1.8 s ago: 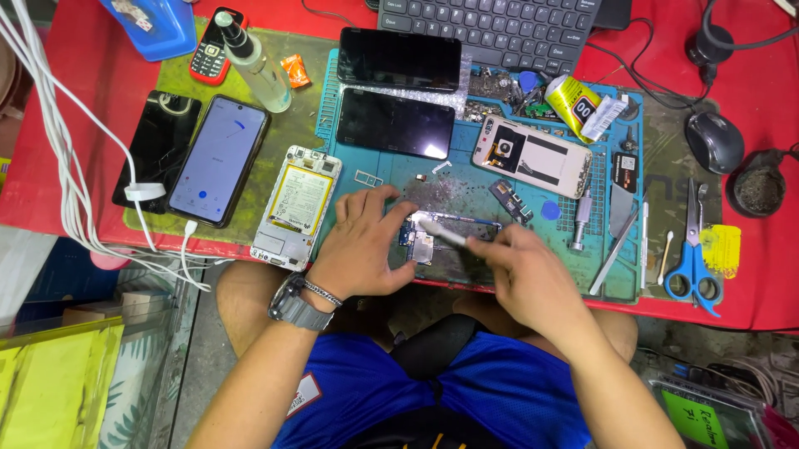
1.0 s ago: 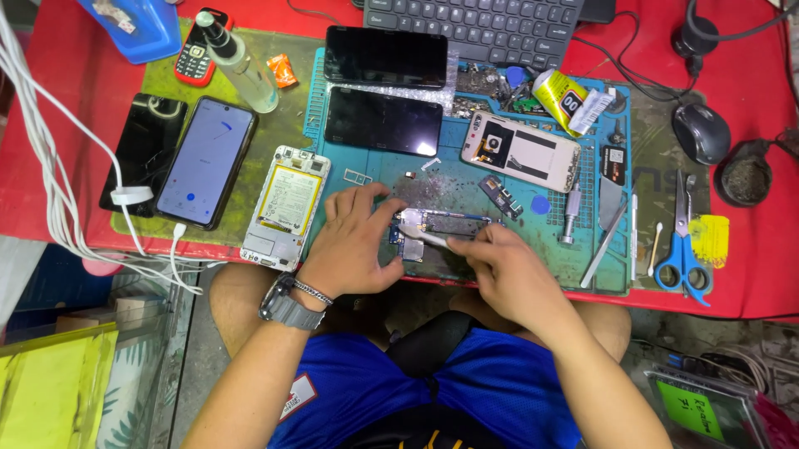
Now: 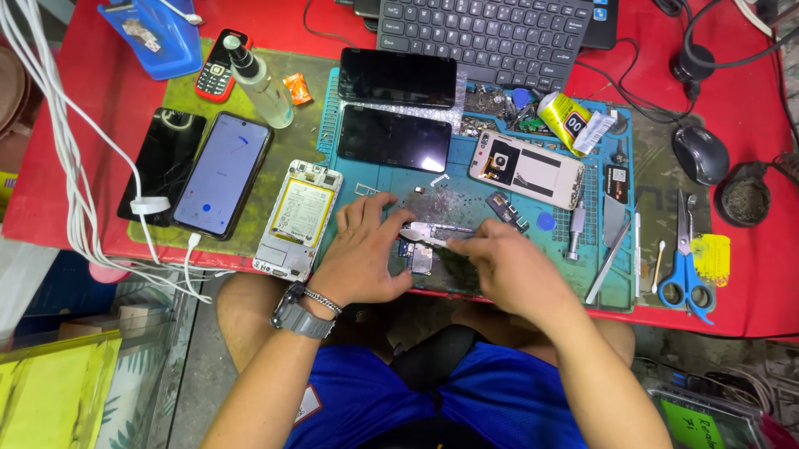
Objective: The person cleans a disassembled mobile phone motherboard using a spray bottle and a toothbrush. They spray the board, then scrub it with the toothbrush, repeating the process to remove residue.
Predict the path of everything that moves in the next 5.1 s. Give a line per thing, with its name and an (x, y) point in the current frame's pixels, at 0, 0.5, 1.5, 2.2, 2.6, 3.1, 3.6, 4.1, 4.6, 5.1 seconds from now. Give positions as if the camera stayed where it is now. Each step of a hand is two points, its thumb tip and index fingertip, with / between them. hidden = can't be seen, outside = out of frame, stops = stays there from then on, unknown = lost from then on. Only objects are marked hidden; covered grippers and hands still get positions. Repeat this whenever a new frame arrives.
white toothbrush: (437, 242) (459, 247) (434, 252) (470, 241) (507, 249) (523, 251) (521, 270) (515, 274) (524, 283) (519, 282)
blue phone motherboard: (428, 243) (438, 243) (452, 242) stops
right hand: (480, 253)/(453, 248) (486, 280)/(468, 262) (431, 297)/(431, 264) (512, 263)/(484, 250) (537, 278)/(515, 259) (552, 282)/(531, 265) (543, 316)/(529, 279) (532, 320)/(521, 285) (531, 324)/(528, 293) (525, 321)/(521, 291)

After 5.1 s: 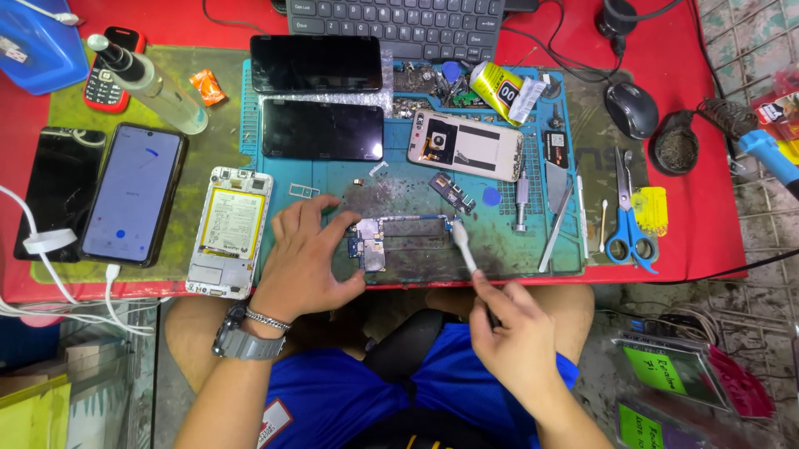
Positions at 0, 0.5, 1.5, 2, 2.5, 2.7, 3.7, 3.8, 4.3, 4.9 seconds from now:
white toothbrush: (471, 263) (461, 265) (465, 262) (471, 263) (469, 268) (469, 258) (487, 262) (497, 263) (479, 271) (471, 254)
left hand: (360, 276)/(356, 221) (359, 276)/(356, 222) (381, 278)/(369, 229) stops
right hand: (482, 302)/(474, 272) (478, 301)/(470, 270) (479, 306)/(469, 271) (480, 304)/(473, 271) (485, 314)/(473, 276) (483, 302)/(471, 272) (500, 305)/(494, 270) (504, 304)/(499, 270) (492, 311)/(480, 274) (485, 291)/(473, 259)

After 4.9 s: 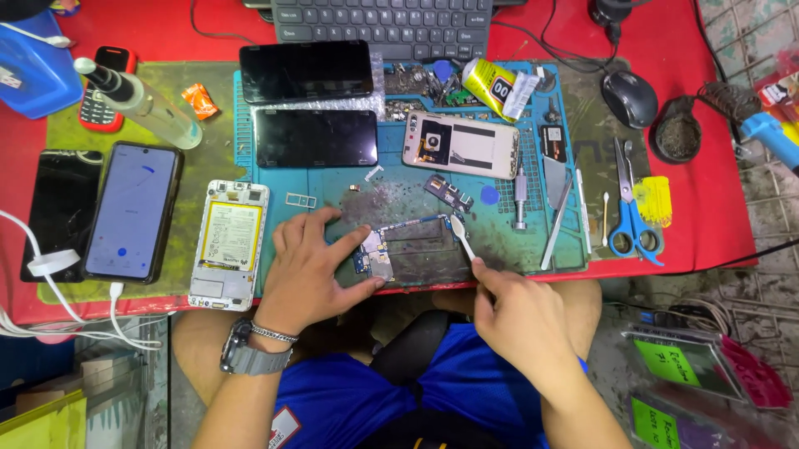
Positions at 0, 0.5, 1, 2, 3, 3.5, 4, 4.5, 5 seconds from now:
white toothbrush: (471, 254) (486, 246) (479, 277) (446, 254) (388, 276) (381, 280) (379, 275) (385, 270) (400, 259)
left hand: (380, 283)/(367, 233) (379, 284)/(366, 233) (380, 284)/(367, 232) (379, 285)/(365, 232) (380, 287)/(354, 233) stops
right hand: (485, 291)/(472, 259) (491, 286)/(486, 256) (488, 310)/(478, 275) (447, 293)/(445, 261) (406, 305)/(395, 275) (404, 306)/(385, 280) (402, 298)/(382, 284) (413, 299)/(392, 274) (411, 300)/(398, 270)

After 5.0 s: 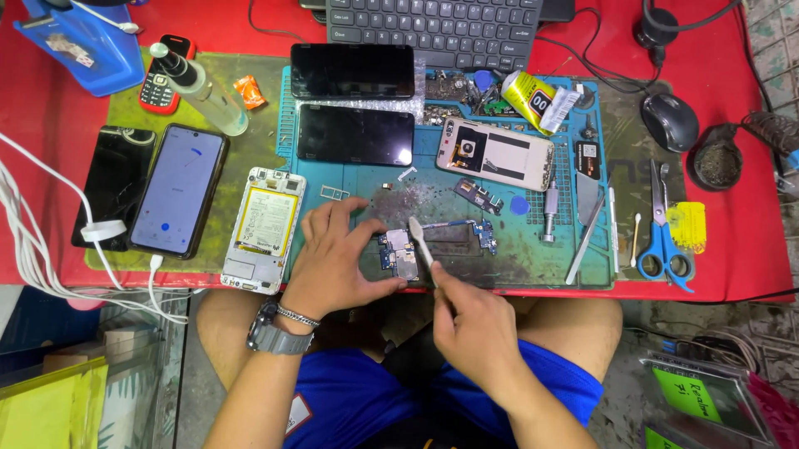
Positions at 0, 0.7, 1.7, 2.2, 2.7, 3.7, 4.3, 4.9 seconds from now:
white toothbrush: (428, 257) (418, 249) (408, 268) (402, 274) (404, 283) (413, 273) (428, 255) (409, 255)
right hand: (436, 299)/(426, 267) (432, 290)/(421, 260) (425, 308)/(408, 276) (425, 306)/(408, 277) (426, 305)/(410, 276) (435, 305)/(420, 276) (436, 296)/(427, 264) (425, 288)/(416, 265)

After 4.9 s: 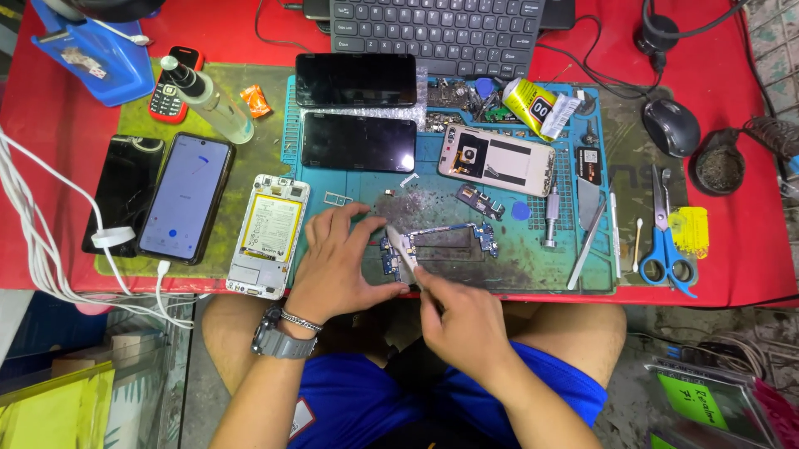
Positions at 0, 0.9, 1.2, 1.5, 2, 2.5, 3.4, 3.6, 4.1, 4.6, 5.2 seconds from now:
white toothbrush: (411, 262) (408, 278) (409, 285) (413, 272) (412, 275) (415, 289) (447, 294) (448, 297) (430, 301) (431, 271) (425, 265)
left hand: (403, 290)/(382, 226) (407, 289)/(382, 230) (406, 290)/(385, 233) (403, 289)/(386, 233) (399, 290)/(386, 235) (397, 292)/(388, 235) stops
right hand: (427, 294)/(418, 271) (427, 309)/(413, 282) (433, 315)/(417, 286) (438, 308)/(418, 282) (438, 315)/(418, 289) (443, 321)/(420, 297) (466, 329)/(454, 304) (465, 332)/(453, 308) (448, 330)/(438, 302) (448, 309)/(438, 282) (436, 303)/(428, 273)

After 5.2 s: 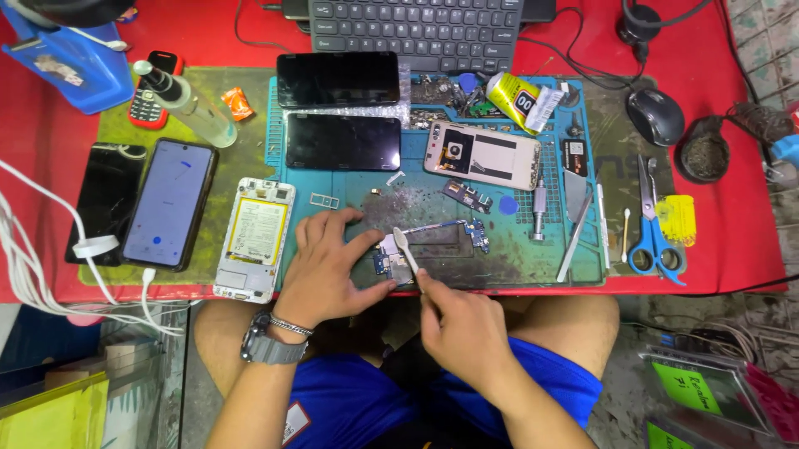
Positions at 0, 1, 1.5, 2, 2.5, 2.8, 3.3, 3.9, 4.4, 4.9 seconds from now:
white toothbrush: (413, 263) (476, 268) (487, 252) (496, 275) (473, 270) (474, 260) (476, 256) (486, 261) (476, 265) (469, 269)
blue phone motherboard: (423, 246) (420, 246) (418, 242) (414, 250) (408, 248) stops
left hand: (392, 284)/(380, 236) (391, 285)/(379, 238) (400, 293)/(378, 235) (384, 294)/(371, 235) (468, 320)/(459, 247) (470, 339)/(469, 266) (464, 335)/(467, 265) (459, 333)/(467, 264) stops
right hand: (426, 300)/(417, 271) (486, 304)/(482, 275) (496, 284)/(490, 257) (506, 308)/(500, 283) (486, 307)/(480, 279) (497, 291)/(478, 265) (495, 290)/(479, 266) (491, 296)/(487, 268) (485, 302)/(480, 273) (485, 305)/(475, 276)

